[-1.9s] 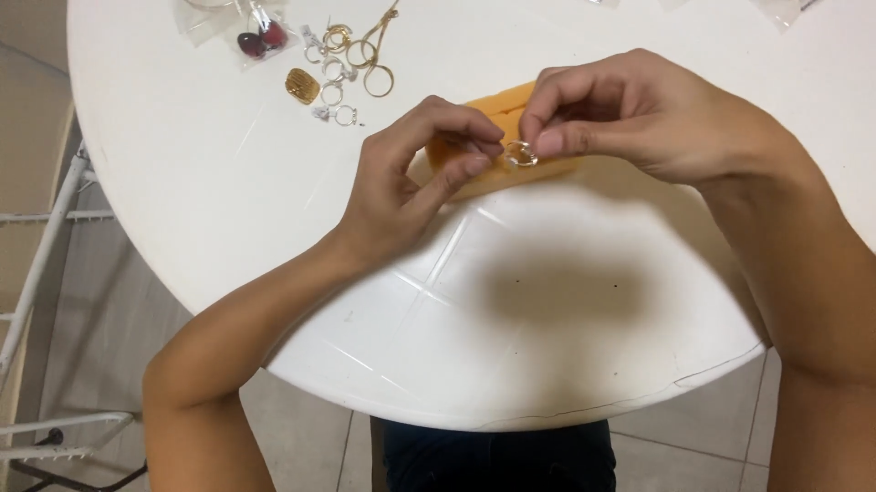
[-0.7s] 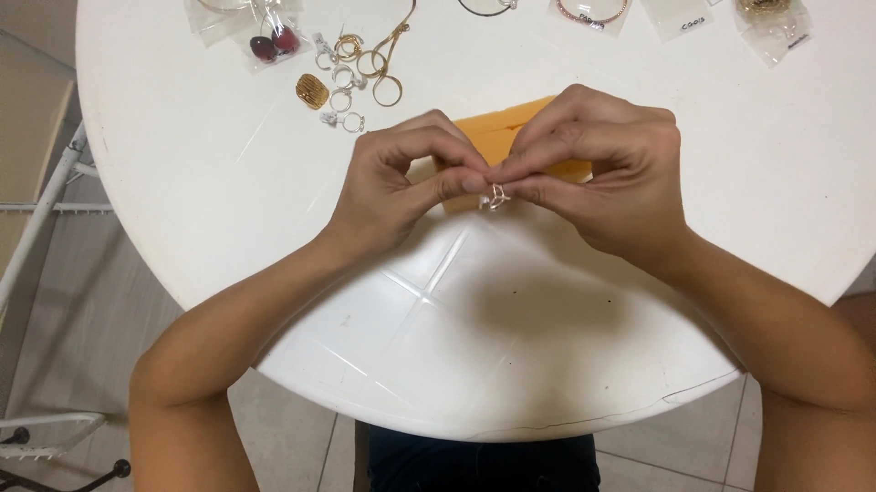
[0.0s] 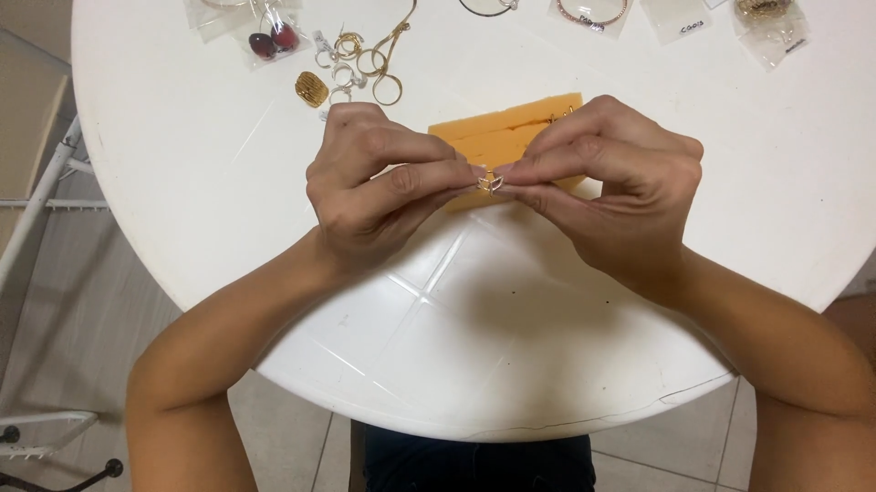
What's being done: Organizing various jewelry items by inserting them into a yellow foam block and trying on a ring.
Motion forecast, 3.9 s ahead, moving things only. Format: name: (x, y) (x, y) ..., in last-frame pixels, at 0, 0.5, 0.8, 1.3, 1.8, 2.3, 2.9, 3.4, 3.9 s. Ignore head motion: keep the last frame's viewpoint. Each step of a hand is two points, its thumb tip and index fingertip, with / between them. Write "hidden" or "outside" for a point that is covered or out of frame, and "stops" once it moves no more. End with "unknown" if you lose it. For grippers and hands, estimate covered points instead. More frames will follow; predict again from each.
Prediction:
thin openwork ring: (490, 182) hidden hidden hidden (341, 42) stops
wide gold ring: (561, 115) (561, 115) (561, 115) (570, 113) (562, 118) (559, 136) (552, 140) (541, 116) (495, 154)
right hand: (494, 178)/(511, 172) (618, 82)/(630, 39) (644, 9)/(648, 26) (575, 131)/(563, 107) (571, 119)/(568, 112) (575, 129)/(564, 133) (569, 139)/(556, 134) (542, 104)/(538, 93) (499, 142)/(496, 132)

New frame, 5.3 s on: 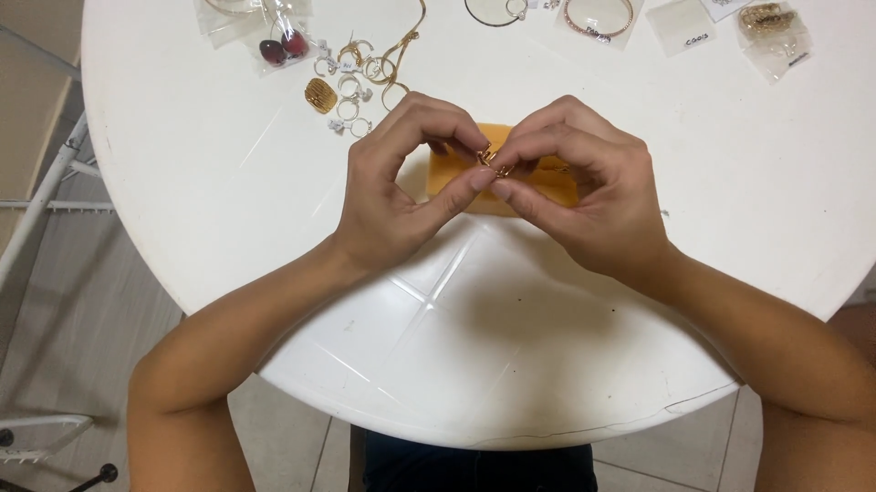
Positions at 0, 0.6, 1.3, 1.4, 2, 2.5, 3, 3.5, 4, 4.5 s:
yellow foam block: (504, 169) (504, 169) (504, 169) (504, 169) (504, 169) (520, 166) (502, 142) stops
wide gold ring: (493, 163) (501, 146) (505, 166) (475, 131) (416, 85) (369, 47) stops
silver ring with tag: (573, 168) (573, 168) (573, 168) (573, 168) (573, 168) (569, 163) (561, 137) (509, 167) (502, 156) (496, 176)
left hand: (494, 171)/(478, 149) (476, 150)/(475, 146) (485, 166)/(485, 158) (456, 128)/(454, 124) (356, 39)/(371, 46) (507, 216)/(510, 123) (497, 197)/(490, 108) (498, 173)/(487, 164) (501, 179)/(483, 153) (484, 198)/(496, 193)
right hand: (492, 183)/(494, 165) (509, 166)/(521, 138) (512, 158)/(513, 135) (519, 151)/(531, 98) (562, 86)/(559, 73) (576, 172)/(575, 152) (566, 147)/(580, 141) (509, 188)/(526, 142) (507, 163)/(522, 158) (507, 188)/(516, 175)

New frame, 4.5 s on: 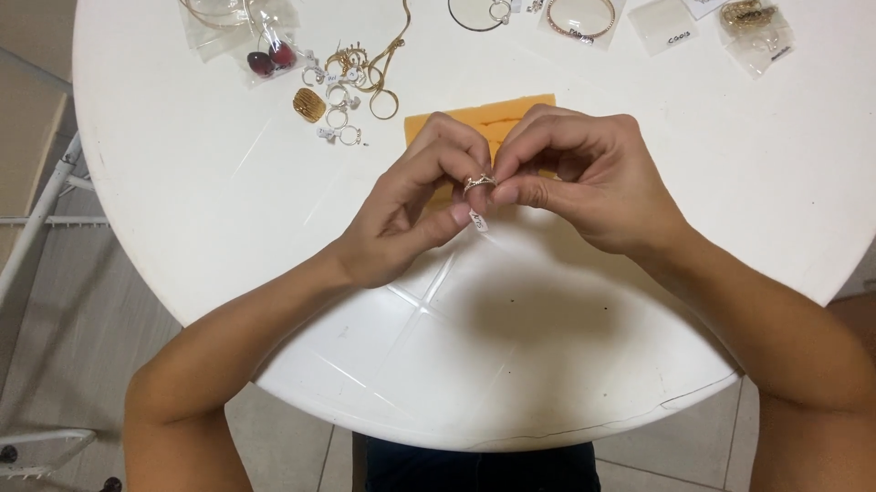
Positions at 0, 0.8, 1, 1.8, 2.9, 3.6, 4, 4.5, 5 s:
yellow foam block: (482, 137) (482, 137) (482, 137) (482, 137) (482, 137) (482, 137) (482, 137) (488, 150) (484, 165)
left hand: (466, 205)/(480, 200) (478, 185)/(473, 164) (475, 176)/(471, 174) (465, 181)/(463, 169) (472, 193)/(466, 184) (325, 62)/(339, 71) (364, 44)/(365, 47) (485, 198)/(461, 110) (478, 214)/(459, 129)
right hand: (492, 194)/(501, 180) (486, 178)/(499, 177) (486, 180)/(501, 178) (503, 172)/(503, 177) (495, 175)/(507, 179) (510, 129)/(544, 101) outside outside outside

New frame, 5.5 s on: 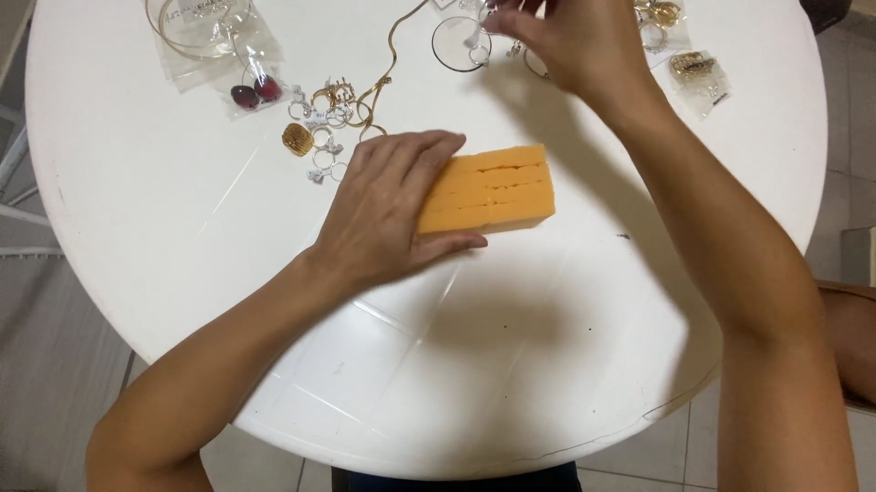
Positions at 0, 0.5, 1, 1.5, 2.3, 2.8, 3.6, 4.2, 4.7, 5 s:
pearl ring: (485, 19) (496, 218) (491, 210) (492, 229) (491, 228) (491, 219) (476, 209) (465, 202) (495, 235) (500, 237)
left hand: (485, 243)/(458, 145) (489, 220)/(482, 206) (471, 202)/(467, 204) (480, 222)/(479, 212) (489, 235)/(485, 212) (499, 248)/(484, 205) (488, 226)/(471, 194) (468, 214)/(467, 184) (492, 244)/(491, 211) (493, 246)/(494, 217)
right hand: (489, 25)/(515, 14) (500, 205)/(521, 208) (498, 207)/(511, 199) (492, 223)/(504, 222) (489, 242)/(495, 237) (486, 228)/(496, 226) (496, 229)/(495, 217) (461, 312)/(433, 256) (461, 346)/(416, 276) (468, 347)/(427, 261)

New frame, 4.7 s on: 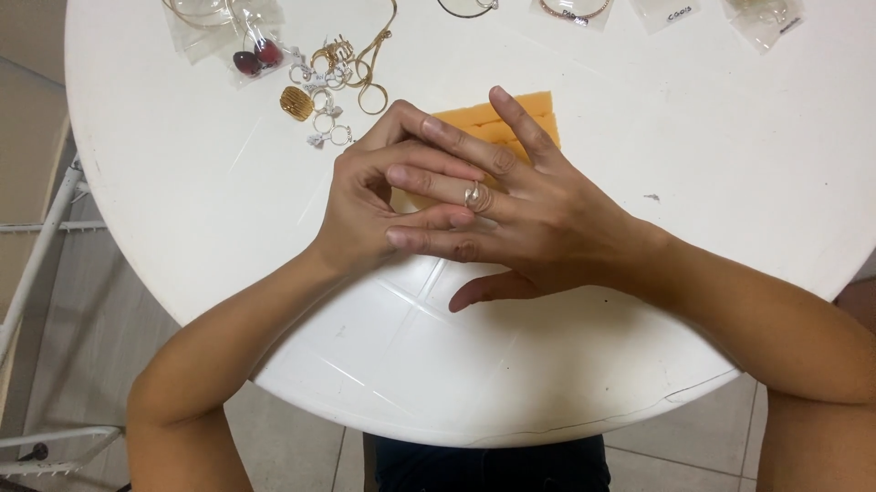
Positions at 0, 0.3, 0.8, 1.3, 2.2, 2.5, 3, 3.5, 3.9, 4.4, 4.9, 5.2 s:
pearl ring: (475, 197) (481, 200) (499, 228) (558, 92) (517, 107) (516, 108) (533, 125) (493, 207) (487, 229) (479, 219) (467, 228) (468, 231)
left hand: (473, 207)/(471, 170) (474, 209)/(475, 178) (495, 244)/(498, 208) (471, 162)/(440, 57) (491, 204)/(452, 114) (489, 203)/(450, 116) (468, 206)/(393, 103) (489, 227)/(475, 188) (480, 242)/(484, 210) (487, 229)/(476, 200) (471, 216)/(463, 203) (478, 223)/(475, 206)
right hand: (440, 316)/(387, 241) (444, 316)/(396, 225) (444, 338)/(388, 271) (437, 193)/(483, 20) (449, 210)/(460, 106) (447, 209)/(460, 107) (478, 280)/(450, 124) (476, 363)/(409, 257) (490, 382)/(400, 287) (481, 377)/(388, 278) (471, 350)/(409, 296) (478, 339)/(489, 292)

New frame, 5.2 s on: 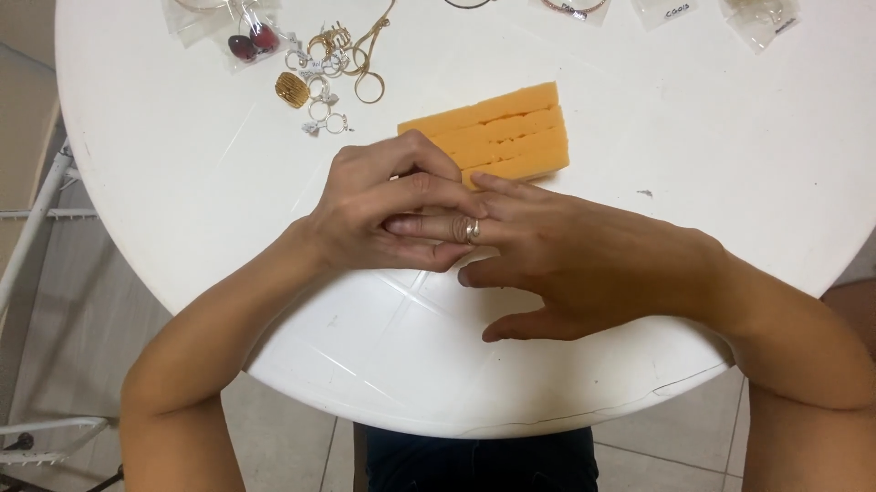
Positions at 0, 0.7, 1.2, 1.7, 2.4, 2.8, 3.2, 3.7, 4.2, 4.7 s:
pearl ring: (471, 230) (481, 255) (476, 242) (470, 194) (473, 177) (473, 180) (432, 118) (490, 203) (484, 200) (465, 205)
left hand: (481, 221)/(478, 204) (482, 258)/(487, 235) (485, 229)/(475, 226) (470, 190)/(465, 180) (467, 170)/(465, 164) (472, 172)/(469, 169) (446, 132)/(432, 100) (487, 218)/(488, 192) (487, 199)/(483, 188) (463, 214)/(459, 189)
right hand: (479, 338)/(490, 291) (520, 377)/(442, 318) (511, 358)/(440, 301) (497, 297)/(435, 258) (486, 288)/(436, 248) (478, 278)/(438, 238) (475, 220)/(458, 187) (456, 330)/(414, 311) (451, 323)/(397, 291) (464, 348)/(416, 308)

